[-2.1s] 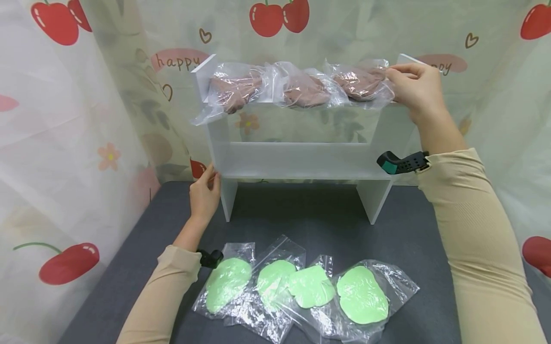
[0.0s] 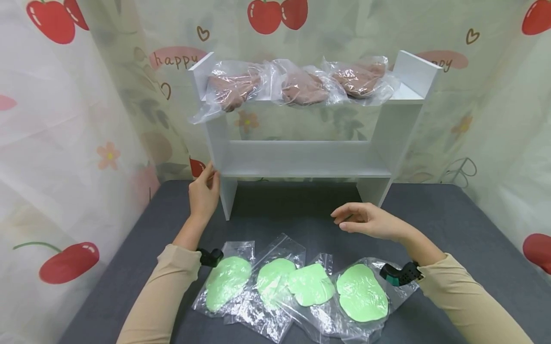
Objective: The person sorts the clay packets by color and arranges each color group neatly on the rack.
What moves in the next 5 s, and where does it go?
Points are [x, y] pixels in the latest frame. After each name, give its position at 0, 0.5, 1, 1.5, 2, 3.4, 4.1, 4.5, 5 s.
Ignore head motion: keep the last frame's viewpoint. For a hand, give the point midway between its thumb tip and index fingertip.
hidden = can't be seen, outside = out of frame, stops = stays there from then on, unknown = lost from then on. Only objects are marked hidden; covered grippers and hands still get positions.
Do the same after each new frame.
green clay packet in clear plastic bag: [362, 293] [362, 293] [362, 293] [363, 293] [360, 292] [339, 248] [328, 224] [321, 215] [312, 209]
right hand: [334, 220] [341, 242] [350, 259] [351, 267] [353, 271] [345, 229] [340, 217] [335, 213] [329, 212]

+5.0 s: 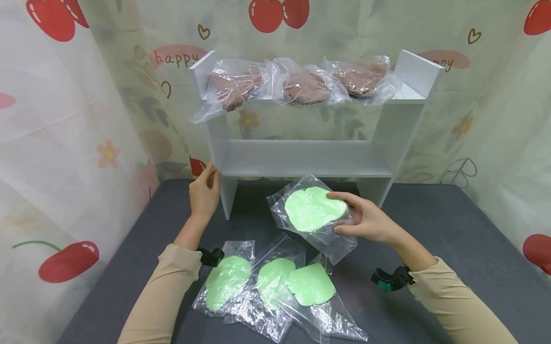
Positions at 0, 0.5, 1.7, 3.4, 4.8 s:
green clay packet in clear plastic bag: [313, 209] [304, 204] [281, 173] [246, 150] [247, 153]
right hand: [330, 211] [320, 206] [298, 179] [257, 159] [263, 163]

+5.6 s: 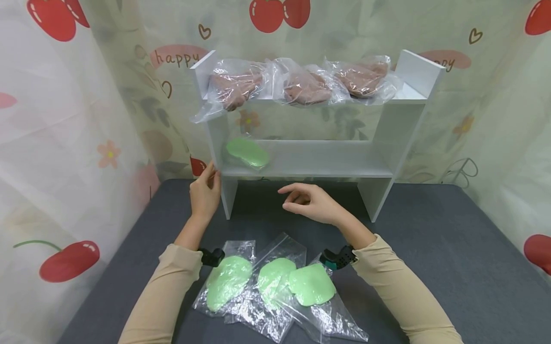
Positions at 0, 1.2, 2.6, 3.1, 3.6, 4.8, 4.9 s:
green clay packet in clear plastic bag: [313, 285] [313, 285] [312, 278] [311, 272] [310, 259] [312, 230] [313, 226]
right hand: [281, 199] [310, 255] [310, 267] [312, 260] [315, 251] [321, 227] [321, 225]

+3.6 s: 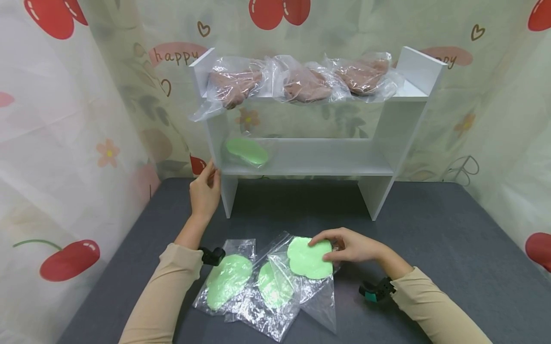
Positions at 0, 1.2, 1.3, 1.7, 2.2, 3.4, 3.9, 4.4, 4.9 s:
green clay packet in clear plastic bag: [310, 258] [313, 229] [314, 225] [315, 215] [317, 202] [328, 164] [332, 156] [327, 153] [317, 153]
right hand: [315, 250] [321, 226] [322, 223] [323, 215] [326, 202] [338, 167] [341, 160] [337, 156] [321, 158]

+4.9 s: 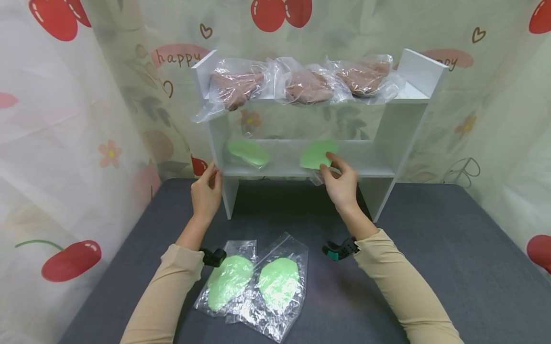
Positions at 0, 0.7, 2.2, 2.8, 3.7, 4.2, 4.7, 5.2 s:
green clay packet in clear plastic bag: [319, 155] [299, 156] [294, 158] stops
right hand: [323, 159] [301, 163] [297, 169] [300, 193] [303, 237] [301, 253] [293, 260] [289, 262]

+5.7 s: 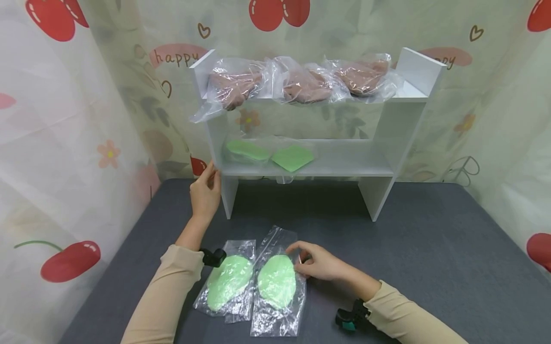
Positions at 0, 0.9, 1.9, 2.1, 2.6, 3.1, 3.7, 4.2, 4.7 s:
green clay packet in clear plastic bag: [277, 281] [280, 273] [291, 248] [292, 246] [294, 245] [297, 242] [304, 213] [315, 189] [326, 174]
right hand: [289, 257] [286, 256] [302, 235] [304, 233] [308, 232] [311, 228] [321, 205] [332, 184] [342, 169]

